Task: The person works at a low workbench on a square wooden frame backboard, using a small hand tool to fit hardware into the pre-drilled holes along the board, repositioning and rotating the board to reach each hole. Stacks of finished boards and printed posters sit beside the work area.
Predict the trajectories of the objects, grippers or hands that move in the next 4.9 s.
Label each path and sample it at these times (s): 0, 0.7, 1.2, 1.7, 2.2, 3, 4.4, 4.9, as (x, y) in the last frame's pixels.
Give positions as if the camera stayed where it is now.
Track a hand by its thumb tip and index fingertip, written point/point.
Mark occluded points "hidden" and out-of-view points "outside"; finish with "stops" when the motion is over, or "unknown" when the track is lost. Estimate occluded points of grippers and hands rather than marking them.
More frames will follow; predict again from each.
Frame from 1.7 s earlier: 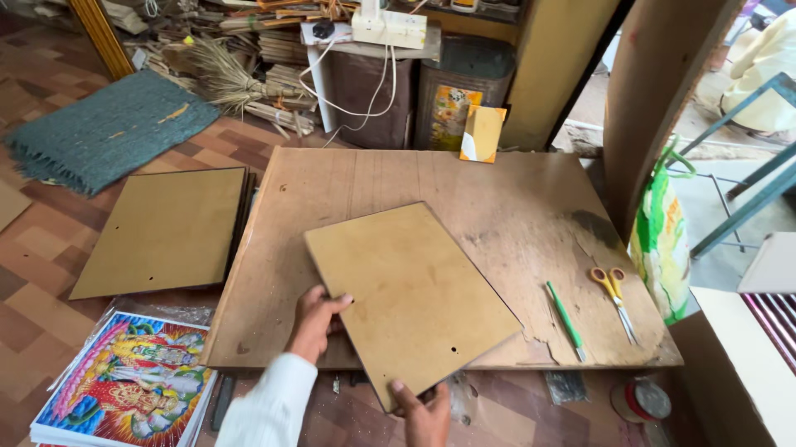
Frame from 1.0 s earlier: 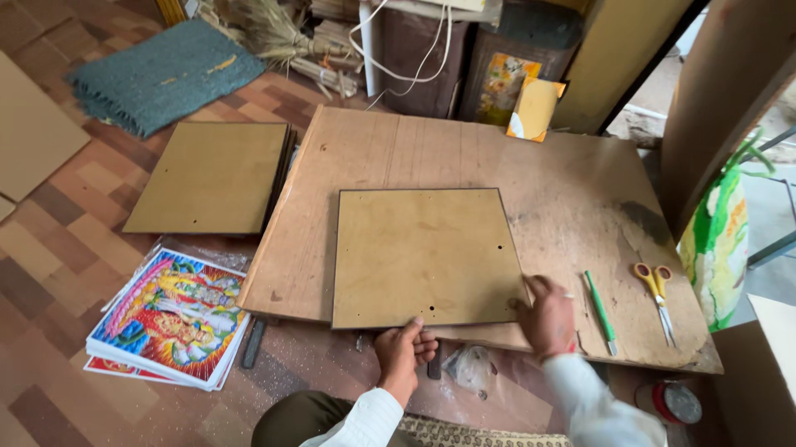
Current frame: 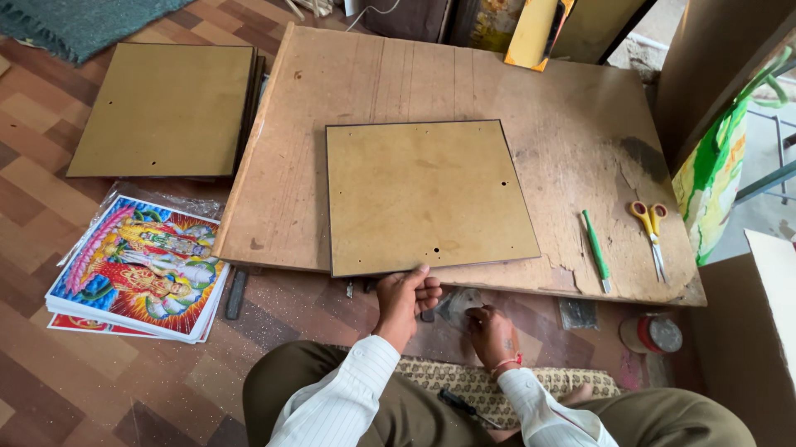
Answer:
small black-handled screwdriver: (464, 405) (464, 405) (464, 405) (464, 405) (464, 405) hidden hidden (472, 326)
left hand: (425, 268)/(428, 276) (447, 291)/(445, 286) (484, 302)/(495, 291) (478, 301)/(484, 287) (415, 237)/(414, 232) (420, 237)/(423, 236) (424, 240)/(422, 236) (430, 239)/(426, 237)
right hand: (471, 320)/(467, 311) (463, 293)/(459, 286) (467, 283)/(463, 285) (470, 285)/(467, 288) (449, 323)/(449, 323) (442, 333)/(444, 334) (440, 365)/(437, 354) (473, 336)/(478, 313)

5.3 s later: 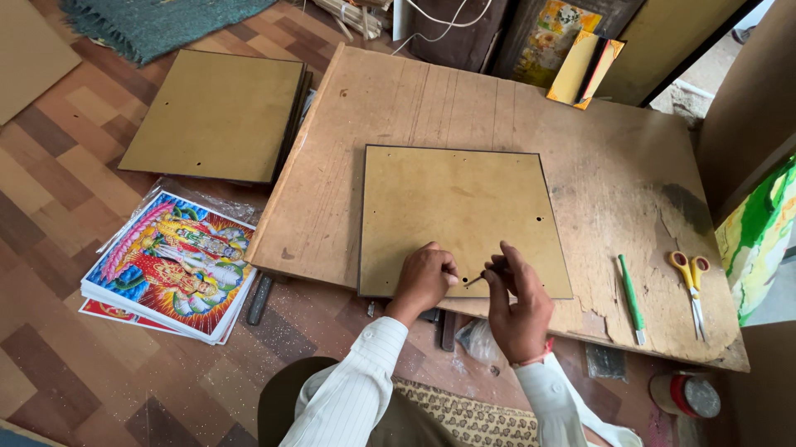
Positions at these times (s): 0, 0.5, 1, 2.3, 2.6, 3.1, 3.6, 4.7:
small black-handled screwdriver: (493, 269) (482, 260) (481, 261) (483, 259) (478, 258) (475, 258) (473, 259) (509, 340)
right hand: (491, 270)/(505, 242) (486, 264)/(498, 231) (485, 267)/(498, 235) (483, 262)/(499, 238) (478, 261)/(494, 237) (471, 262)/(486, 236) (468, 265)/(485, 233) (507, 341)/(527, 313)

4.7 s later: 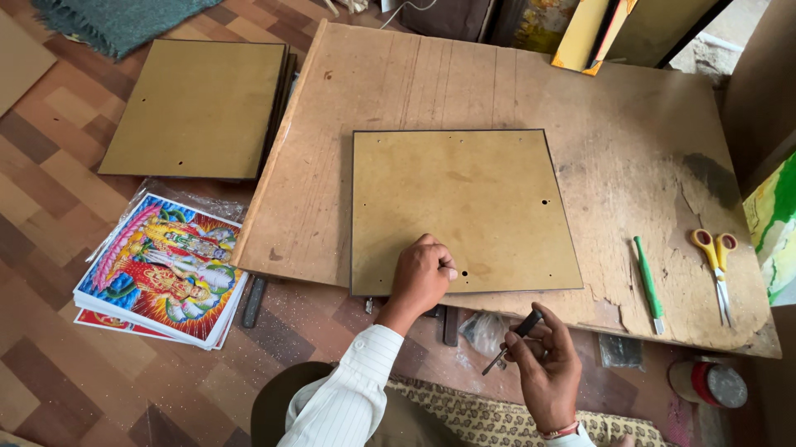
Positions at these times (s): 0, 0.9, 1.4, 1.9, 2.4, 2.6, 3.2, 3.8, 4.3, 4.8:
small black-handled screwdriver: (515, 338) (470, 262) (475, 263) (476, 265) (480, 266) stops
right hand: (514, 337)/(534, 306) (475, 264)/(479, 230) (483, 266)/(483, 233) (483, 270)/(486, 242) (483, 271)/(498, 244) (482, 269)/(500, 244) (482, 264)/(505, 230) (481, 267)/(500, 239) stops

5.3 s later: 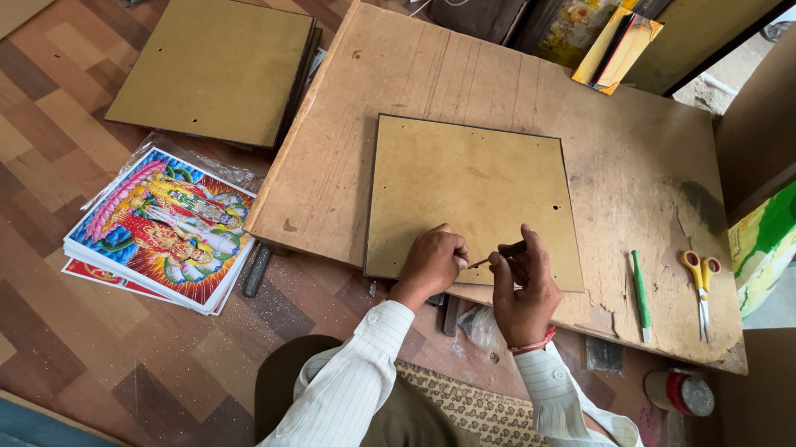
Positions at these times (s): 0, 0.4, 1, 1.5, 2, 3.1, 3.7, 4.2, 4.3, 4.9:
small black-handled screwdriver: (500, 253) (500, 253) (492, 257) (487, 257) (488, 259) (486, 256) (487, 253) (492, 240) (490, 237) (488, 232)
left hand: (464, 262)/(462, 260) (463, 259)/(464, 262) (461, 260)/(464, 261) (459, 260)/(464, 262) (454, 264)/(464, 265) (460, 261)/(467, 266) (473, 264)/(478, 261) (476, 254)/(478, 254) (476, 255)/(478, 254) (483, 258)/(480, 255)
right hand: (499, 256)/(525, 227) (498, 256)/(524, 226) (488, 258)/(510, 230) (479, 260)/(501, 233) (480, 259)/(502, 240) (470, 249)/(489, 243) (471, 250)/(486, 248) (487, 238)/(494, 214) (482, 237)/(492, 217) (471, 238)/(488, 225)

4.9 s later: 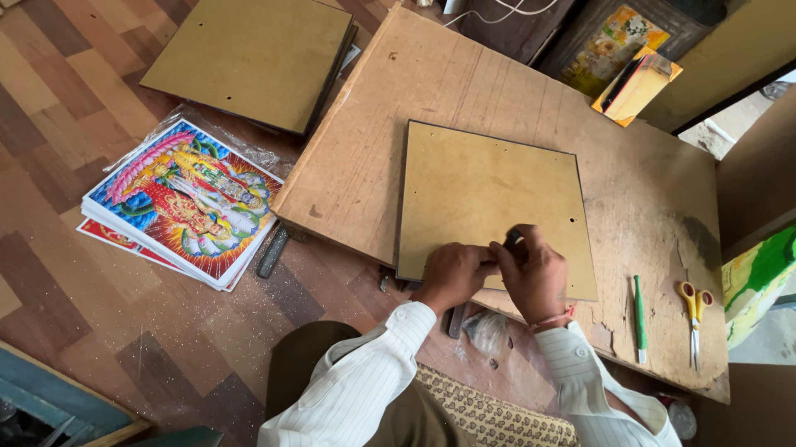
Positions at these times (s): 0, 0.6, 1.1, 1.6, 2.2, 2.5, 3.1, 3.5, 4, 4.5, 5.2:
tan wooden backboard with dark edges: (494, 212) (494, 212) (494, 212) (494, 212) (483, 230) stops
small black-handled screwdriver: (511, 241) (519, 252) (528, 268) (557, 287) (566, 297) (518, 297) (534, 284) (515, 279) (518, 291) (518, 278) (506, 276)
left hand: (501, 265)/(498, 262) (502, 267)/(499, 269) (485, 271)/(496, 273) (479, 258)/(489, 246) (423, 288)/(410, 252) (488, 287)/(502, 280) (491, 283)/(504, 279) (493, 280)/(503, 276) (491, 280)/(501, 275) stops
right hand: (494, 244)/(512, 234) (510, 256)/(523, 229) (513, 257)/(537, 264) (558, 282)/(550, 275) (551, 288)/(560, 289) (514, 298)/(513, 293) (524, 288)/(521, 287) (504, 286)/(521, 291) (517, 291)/(517, 286) (510, 291)/(518, 296) (509, 293)/(512, 285)

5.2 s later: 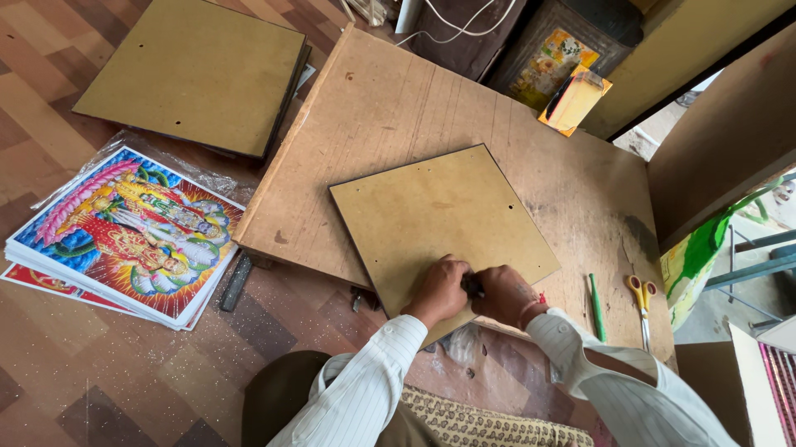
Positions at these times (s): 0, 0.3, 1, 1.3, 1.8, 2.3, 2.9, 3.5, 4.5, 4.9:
small black-handled screwdriver: (471, 284) (490, 300) (512, 315) (511, 316) (505, 319) (498, 323) (508, 313) (527, 308) (506, 298) (494, 306)
left hand: (462, 286)/(468, 277) (456, 287)/(472, 282) (469, 297)/(475, 298) (463, 294)/(474, 297) (467, 298)/(476, 299) (468, 297)/(476, 299) (461, 297)/(474, 300) (463, 294)/(476, 294) stops
right hand: (476, 300)/(478, 292) (488, 298)/(479, 292) (511, 314)/(527, 295) (508, 316)/(527, 305) (501, 320)/(514, 313) (494, 325)/(506, 320) (502, 311)/(512, 301) (522, 313)/(517, 282) (493, 298)/(493, 291) (484, 306)/(483, 299)

